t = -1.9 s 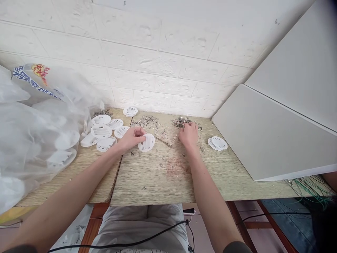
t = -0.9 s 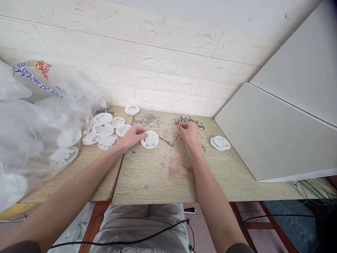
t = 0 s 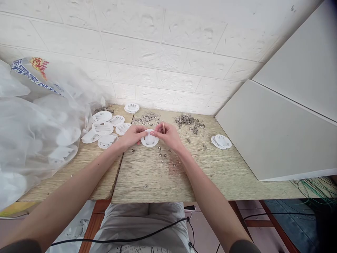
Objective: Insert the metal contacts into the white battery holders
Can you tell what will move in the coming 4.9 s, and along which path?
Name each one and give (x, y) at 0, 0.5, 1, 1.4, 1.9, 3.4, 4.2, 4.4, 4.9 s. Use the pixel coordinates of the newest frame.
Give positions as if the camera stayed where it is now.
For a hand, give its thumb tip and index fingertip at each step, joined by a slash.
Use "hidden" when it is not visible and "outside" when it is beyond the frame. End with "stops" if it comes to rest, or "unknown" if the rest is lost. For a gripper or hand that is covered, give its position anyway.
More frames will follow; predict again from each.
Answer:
round white battery holder: (150, 138) (149, 138) (147, 136) (147, 132) (145, 132) (145, 133) (150, 136) (150, 137) (150, 139)
small metal contact: hidden hidden hidden (156, 127) (151, 130) (150, 132) hidden hidden hidden
left hand: (151, 133)/(151, 135) (150, 133)/(151, 136) (151, 129)/(151, 133) (152, 132)/(150, 127) (145, 130)/(148, 130) (146, 131)/(147, 133) (154, 132)/(155, 131) stops
right hand: (149, 132)/(156, 133) (153, 131)/(152, 131) (153, 130)/(153, 131) (154, 127)/(156, 128) (151, 131)/(152, 133) (150, 131)/(155, 134) (154, 129)/(154, 131) (154, 130)/(154, 133) (151, 131)/(154, 132)

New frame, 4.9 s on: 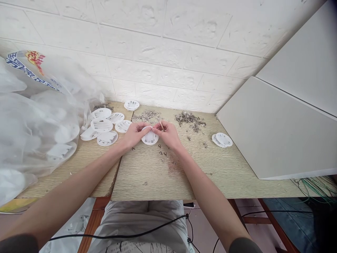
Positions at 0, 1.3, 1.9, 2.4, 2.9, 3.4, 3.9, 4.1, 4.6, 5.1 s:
round white battery holder: (150, 136) (150, 135) (149, 135) (148, 136) (148, 136) (148, 135) (155, 126) (151, 123) stops
left hand: (154, 127)/(154, 130) (154, 126)/(153, 128) (154, 127)/(153, 128) (153, 127)/(152, 129) (153, 129)/(153, 128) (153, 130)/(153, 127) (153, 124)/(156, 119) (148, 119)/(153, 118) stops
right hand: (151, 129)/(154, 130) (153, 128)/(154, 130) (153, 127)/(154, 128) (151, 127)/(153, 128) (151, 126)/(153, 128) (152, 126)/(152, 127) (156, 121)/(158, 124) (156, 121)/(156, 125) (158, 125)/(154, 126) (155, 126)/(151, 129)

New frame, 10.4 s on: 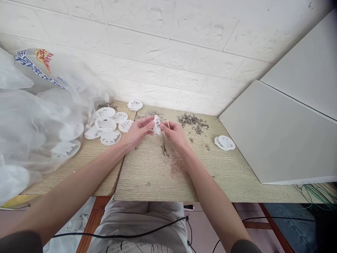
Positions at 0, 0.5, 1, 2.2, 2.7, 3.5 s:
round white battery holder: (157, 125) (152, 129) (153, 134) (149, 145) (150, 148) (150, 136)
thin wooden stick: (168, 125) (161, 129) (162, 130) (159, 134) (156, 136) (161, 129)
left hand: (155, 121)/(158, 118) (156, 128)/(152, 128) (155, 128)/(153, 129) (152, 141)/(152, 141) (151, 142)/(150, 141) (154, 128)/(155, 131)
right hand: (160, 124)/(159, 127) (158, 128)/(156, 130) (156, 129)/(156, 128) (154, 140)/(154, 142) (155, 140)/(158, 142) (155, 128)/(152, 127)

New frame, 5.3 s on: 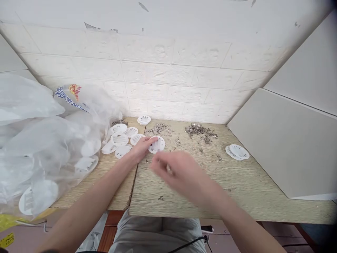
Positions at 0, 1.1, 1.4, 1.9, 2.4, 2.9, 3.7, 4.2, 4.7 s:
round white battery holder: (156, 145) (163, 145) (164, 145) (172, 144) (243, 149) stops
round white battery holder: (137, 139) (137, 139) (137, 139) (137, 139) (137, 139) (139, 139) (143, 140) (146, 142) (149, 144)
thin wooden stick: hidden (173, 142) (173, 142) (181, 139) (261, 150) (216, 136) (191, 134) (174, 134) (174, 142)
small metal contact: hidden hidden hidden hidden hidden hidden hidden (171, 134) (169, 142)
left hand: (161, 137)/(159, 144) (158, 136)/(159, 139) (161, 140)/(159, 140) (165, 143)/(163, 140) (163, 142)/(164, 142) (146, 141)/(149, 133) (145, 141)/(145, 130) (146, 139)/(147, 132) (148, 141)/(151, 139)
right hand: (156, 160)/(161, 170) (167, 143)/(168, 137) (167, 142)/(167, 140) (175, 142)/(173, 135) (252, 151)/(254, 149) (213, 136)/(211, 137) (191, 137)/(189, 139) (174, 136)/(170, 137) (171, 142)/(168, 144)

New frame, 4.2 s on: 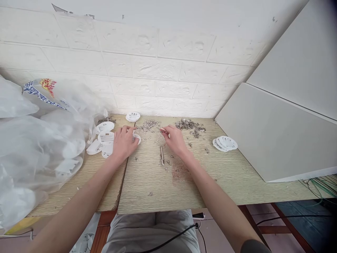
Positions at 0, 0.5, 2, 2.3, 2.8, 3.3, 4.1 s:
round white battery holder: (135, 139) (138, 142) (148, 144) (148, 144) (149, 143) (153, 148) (155, 150)
thin wooden stick: (164, 130) (163, 138) (162, 138) (162, 138) (165, 137) (162, 139) (162, 141)
small metal contact: (160, 130) (159, 138) (153, 142) (153, 142) (155, 141) hidden hidden
left hand: (135, 136)/(136, 129) (137, 138)/(140, 136) (149, 140)/(151, 143) (148, 140)/(150, 143) (150, 140)/(151, 141) (156, 140)/(155, 141) (157, 139)/(156, 145)
right hand: (164, 132)/(160, 133) (161, 138)/(158, 140) (154, 143)/(155, 145) (153, 143)/(155, 145) (155, 140)/(158, 142) (159, 139)/(157, 141) (157, 142)/(156, 144)

